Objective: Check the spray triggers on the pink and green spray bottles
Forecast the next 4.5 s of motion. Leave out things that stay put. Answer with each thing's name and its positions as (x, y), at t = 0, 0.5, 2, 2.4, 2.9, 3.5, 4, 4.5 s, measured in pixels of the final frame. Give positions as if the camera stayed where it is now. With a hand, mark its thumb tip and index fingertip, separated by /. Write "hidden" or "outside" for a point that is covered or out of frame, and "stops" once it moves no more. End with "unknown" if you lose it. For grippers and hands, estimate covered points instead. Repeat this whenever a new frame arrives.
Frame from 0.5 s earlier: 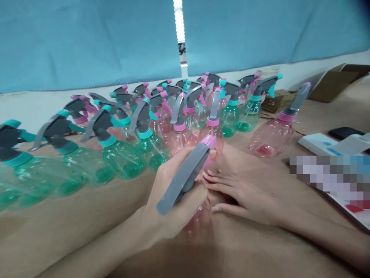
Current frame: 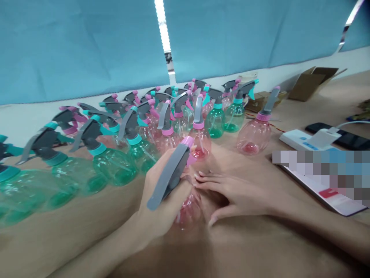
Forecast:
pink spray bottle with grey trigger head: (182, 192) (225, 180) (227, 130) stops
pink spray bottle with grey trigger head: (258, 127) (258, 127) (258, 127) (258, 127) (258, 127) (258, 126) (262, 133) (260, 154)
left hand: (183, 177)/(188, 177) (238, 155)/(235, 153) (215, 203)/(214, 183) (215, 202)/(215, 184) (215, 202)/(214, 183) (214, 198)/(212, 182) (213, 198)/(214, 184) (205, 200)/(210, 191)

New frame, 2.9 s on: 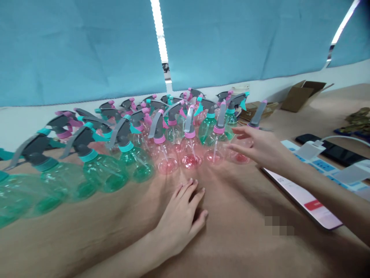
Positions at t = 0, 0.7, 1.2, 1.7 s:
pink spray bottle with grey trigger head: (249, 136) (249, 137) (252, 144) (248, 165)
left hand: (204, 212)/(204, 192) (203, 208)/(203, 191) (202, 208)/(204, 193) (194, 210)/(199, 200)
right hand: (227, 145)/(230, 132) (238, 148)/(241, 133) (243, 156)/(247, 133) (237, 179)/(249, 160)

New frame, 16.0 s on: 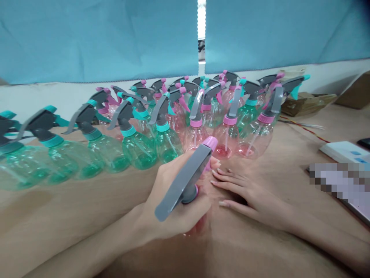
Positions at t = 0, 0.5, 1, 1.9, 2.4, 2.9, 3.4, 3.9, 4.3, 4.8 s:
pink spray bottle with grey trigger head: (190, 194) (192, 193) (193, 192) (194, 196) (198, 200) (197, 201) (197, 208) (197, 203) (198, 202) (218, 201)
right hand: (223, 203)/(212, 182) (222, 204)/(212, 181) (222, 204)/(211, 181) (221, 204)/(211, 183) (221, 205)/(211, 182) (221, 205)/(210, 184) (221, 205)/(209, 182) (221, 204)/(210, 182) (226, 216)/(213, 187) (219, 261)/(205, 191)

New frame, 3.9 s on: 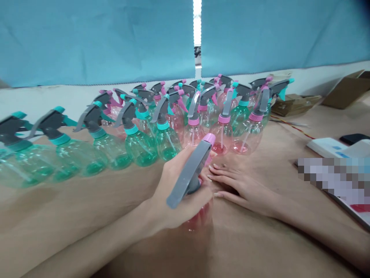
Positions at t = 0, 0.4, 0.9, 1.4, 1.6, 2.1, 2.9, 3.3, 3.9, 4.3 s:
pink spray bottle with grey trigger head: (194, 187) (195, 187) (212, 186) (271, 182) (282, 172) (290, 136) (280, 124) (280, 127) (280, 127) hidden
left hand: (202, 188)/(205, 176) (207, 178)/(209, 168) (232, 175)/(227, 159) (310, 188)/(278, 145) (319, 200)/(283, 141) (254, 199)/(257, 181) (256, 202)/(258, 183) (256, 203)/(257, 183) (175, 227)/(186, 204) (88, 233)/(98, 212)
right hand: (217, 195)/(207, 176) (222, 204)/(210, 180) (213, 235)/(201, 179) unknown

